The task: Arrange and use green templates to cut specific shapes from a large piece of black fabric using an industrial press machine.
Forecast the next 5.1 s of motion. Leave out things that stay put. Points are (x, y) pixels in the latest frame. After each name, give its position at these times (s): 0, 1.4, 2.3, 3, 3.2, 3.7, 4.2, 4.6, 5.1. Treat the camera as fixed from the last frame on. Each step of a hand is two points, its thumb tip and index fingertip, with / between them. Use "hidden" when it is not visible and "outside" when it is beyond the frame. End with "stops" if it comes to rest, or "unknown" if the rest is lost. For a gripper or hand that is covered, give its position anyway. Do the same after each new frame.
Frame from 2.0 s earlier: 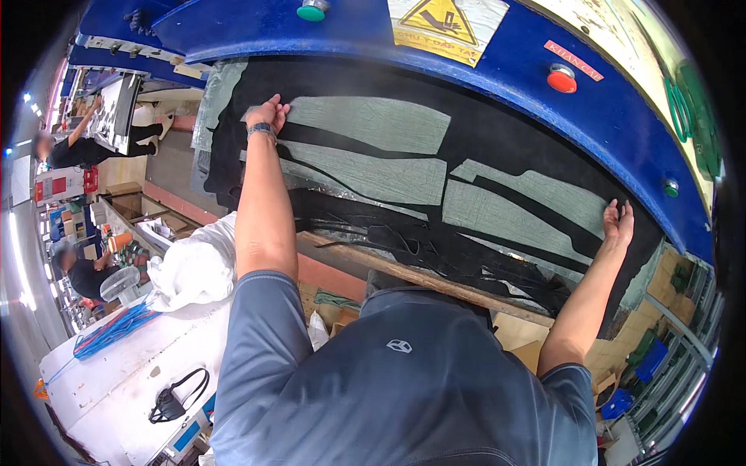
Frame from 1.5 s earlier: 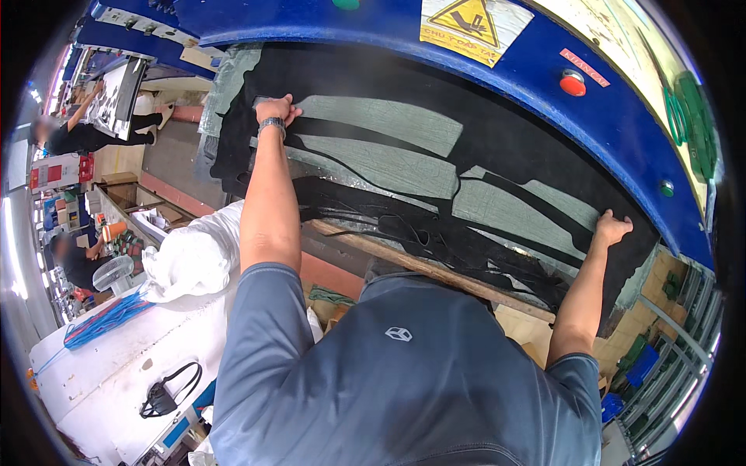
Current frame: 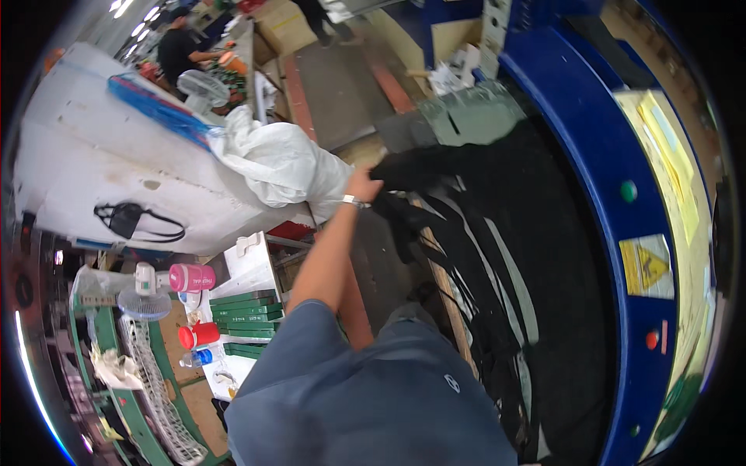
large black fabric sheet: (548, 280) (542, 364) (529, 334) (539, 347) (541, 332) (541, 332) (534, 313) (528, 279) (509, 243)
green metal cutting template: hidden hidden hidden hidden hidden hidden (657, 386) (555, 346) (559, 254)
left hand: (382, 185)/(373, 168) (397, 206)/(399, 189) (471, 362)/(480, 346) (453, 365)/(450, 351) (429, 366)/(434, 347) (412, 367)/(410, 348) (413, 193)/(405, 179) (452, 158)/(437, 142) (444, 153)/(434, 145)

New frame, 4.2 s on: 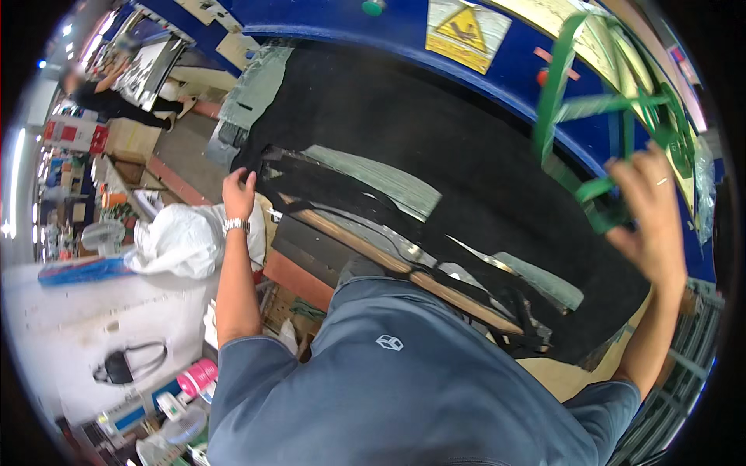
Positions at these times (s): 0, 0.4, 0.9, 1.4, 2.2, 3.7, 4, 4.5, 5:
large black fabric sheet: (449, 181) (414, 156) (360, 140) (433, 153) stops
green metal cutting template: (597, 114) (465, 187) (387, 112) (353, 96) (356, 107) (350, 102) stops
green metal cutting template: (676, 130) (676, 130) (676, 130) (676, 130) (676, 130) (688, 137) (666, 115) (475, 193) (464, 192)
left hand: (253, 175)/(243, 171) (271, 126)/(255, 125) (261, 127)/(251, 129) (318, 124)/(316, 98) (323, 126)/(321, 100) (309, 130)/(305, 105) (316, 129)/(311, 105) (325, 130)/(319, 100) (327, 128)/(321, 102)
right hand: (618, 222)/(613, 165) (479, 259)/(466, 216) (398, 177)/(391, 137) (354, 151)/(367, 108) (359, 161)/(383, 126) (688, 137)/(687, 137) (632, 199)/(655, 171) (448, 236)/(466, 226) (353, 157)/(377, 117)

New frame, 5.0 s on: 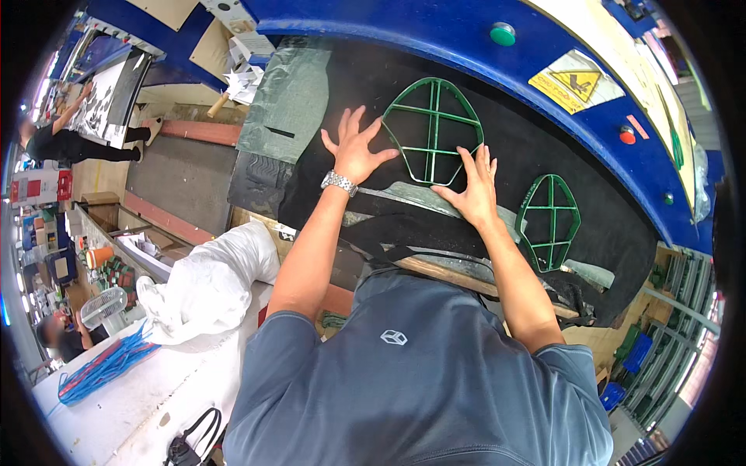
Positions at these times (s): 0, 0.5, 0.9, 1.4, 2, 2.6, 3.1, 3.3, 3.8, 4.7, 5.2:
green metal cutting template: (549, 221) (549, 221) (548, 216) (517, 159) (514, 169) (519, 169) (503, 156) (504, 155) (514, 156) (524, 145) (524, 145)
left hand: (395, 156)/(380, 123) (386, 158)/(369, 127) (380, 157)/(363, 127) stops
right hand: (437, 189)/(461, 145) (465, 195)/(483, 149) (529, 263)/(542, 235) (490, 202)/(504, 180) (485, 146)/(486, 135) (545, 182)/(543, 198) (531, 171)/(525, 183) (530, 168)/(527, 185) (499, 213)/(528, 181) (500, 209)/(525, 185) (498, 208)/(523, 184)

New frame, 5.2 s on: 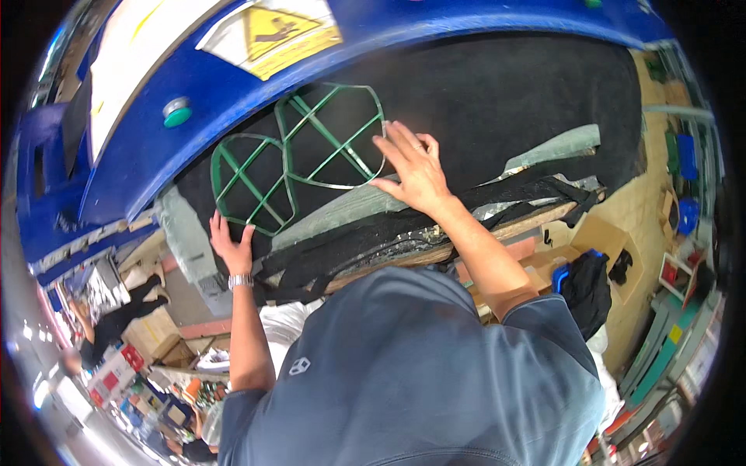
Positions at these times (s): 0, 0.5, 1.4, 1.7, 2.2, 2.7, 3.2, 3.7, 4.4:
green metal cutting template: (331, 135) (331, 135) (331, 135) (331, 135) (331, 135) (309, 137) (368, 133) (488, 121) (428, 187)
wood-edged sliding press table: (408, 259) (382, 208) (355, 126) (347, 120) (385, 210) (407, 260) stops
black cut fabric piece: hidden hidden hidden hidden hidden hidden (318, 149) (338, 149) (336, 231)
left hand: (252, 226)/(223, 210) (336, 240)/(323, 227) (316, 149)/(303, 136) (320, 145)/(301, 137) (337, 215)/(328, 211) (343, 220)/(338, 210) (295, 151)/(288, 143) (345, 116)/(330, 113) (347, 250)/(340, 249)
right hand: (377, 181)/(380, 139) (608, 42)/(594, 36) (458, 103)/(459, 77) (459, 97)/(458, 79) (407, 140)/(405, 113) (367, 177)/(340, 137) (426, 185)/(401, 141) (479, 167)/(486, 122) (337, 159)/(321, 140)

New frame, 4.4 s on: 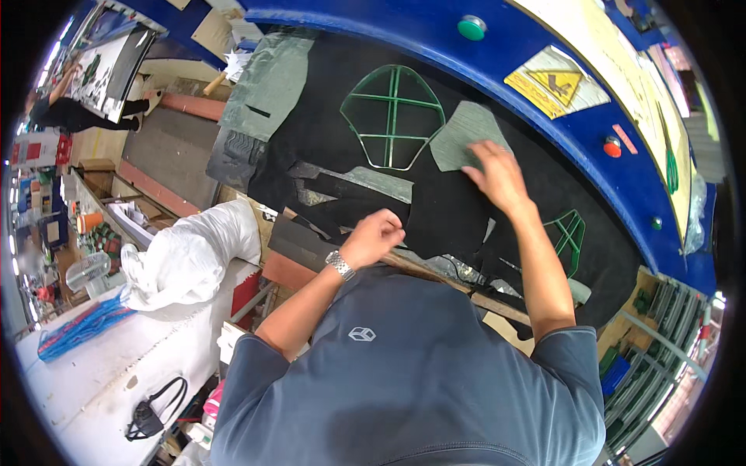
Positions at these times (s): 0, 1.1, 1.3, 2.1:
black cut fabric piece: (392, 120) (290, 212) (328, 202) (445, 216)
left hand: (402, 233)/(395, 227) (266, 214)/(281, 191) (289, 229)/(309, 193) (416, 246)/(408, 257)
right hand: (466, 171)/(470, 150) (391, 166)/(391, 127) (391, 169)/(401, 137) (479, 184)/(484, 183)

